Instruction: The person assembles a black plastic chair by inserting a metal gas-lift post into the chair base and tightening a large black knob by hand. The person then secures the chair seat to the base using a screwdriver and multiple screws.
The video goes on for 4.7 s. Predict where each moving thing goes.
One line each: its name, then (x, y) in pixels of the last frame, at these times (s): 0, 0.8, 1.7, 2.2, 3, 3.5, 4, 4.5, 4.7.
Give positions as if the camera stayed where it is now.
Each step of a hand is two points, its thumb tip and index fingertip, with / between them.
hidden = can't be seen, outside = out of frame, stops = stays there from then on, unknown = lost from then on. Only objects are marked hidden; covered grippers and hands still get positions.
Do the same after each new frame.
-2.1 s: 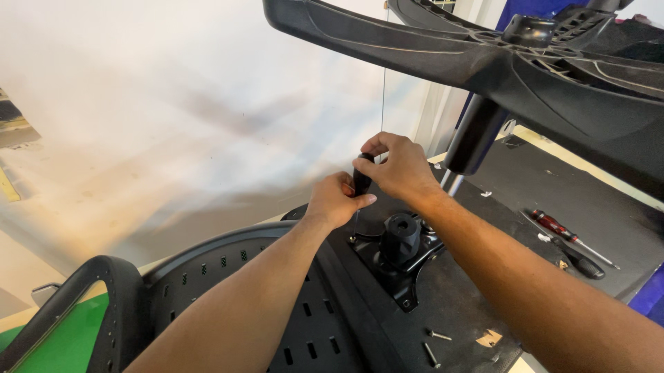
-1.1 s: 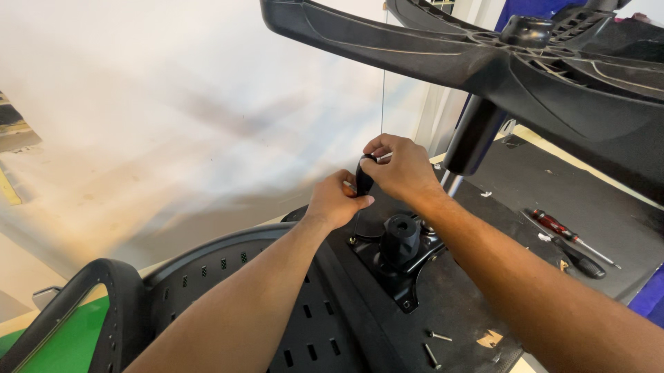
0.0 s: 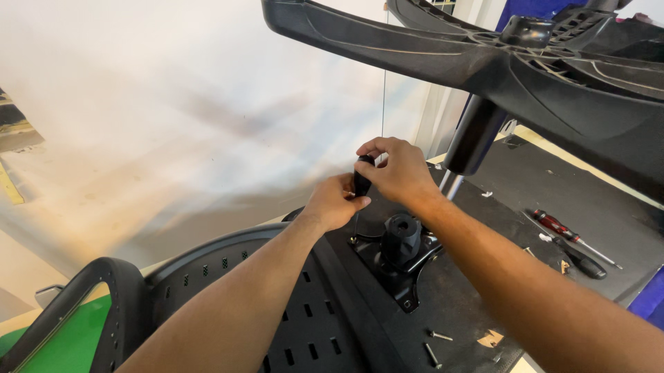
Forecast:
left hand: (370, 200)/(362, 187) (367, 200)/(351, 191) (368, 203)/(348, 196) (367, 204)/(347, 196) (366, 204)/(345, 195) (364, 204)/(347, 197) (363, 202)/(352, 193) stops
right hand: (358, 167)/(363, 155) (353, 166)/(354, 158) (346, 168)/(346, 159) (350, 168)/(348, 157) (349, 168)/(352, 159) (356, 166)/(349, 152) (358, 166)/(358, 151) (353, 167)/(355, 161) (357, 165)/(357, 152)

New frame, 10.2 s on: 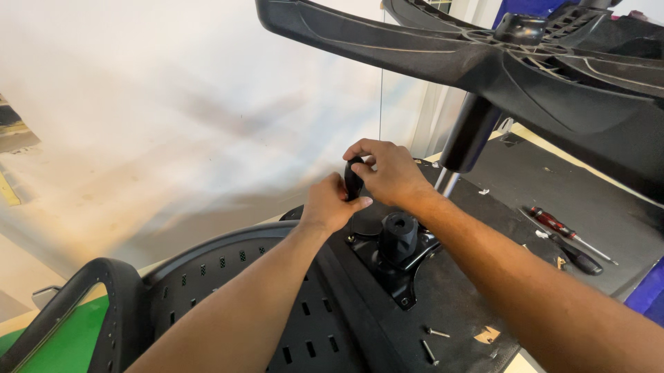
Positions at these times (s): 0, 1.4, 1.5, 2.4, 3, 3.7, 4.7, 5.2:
right hand: (355, 168)/(349, 160) (344, 165)/(353, 158) (347, 168)/(355, 155) (347, 168)/(352, 146) (335, 171)/(341, 167) (341, 169)/(347, 164) (344, 168)/(344, 153) (341, 167)/(343, 161)

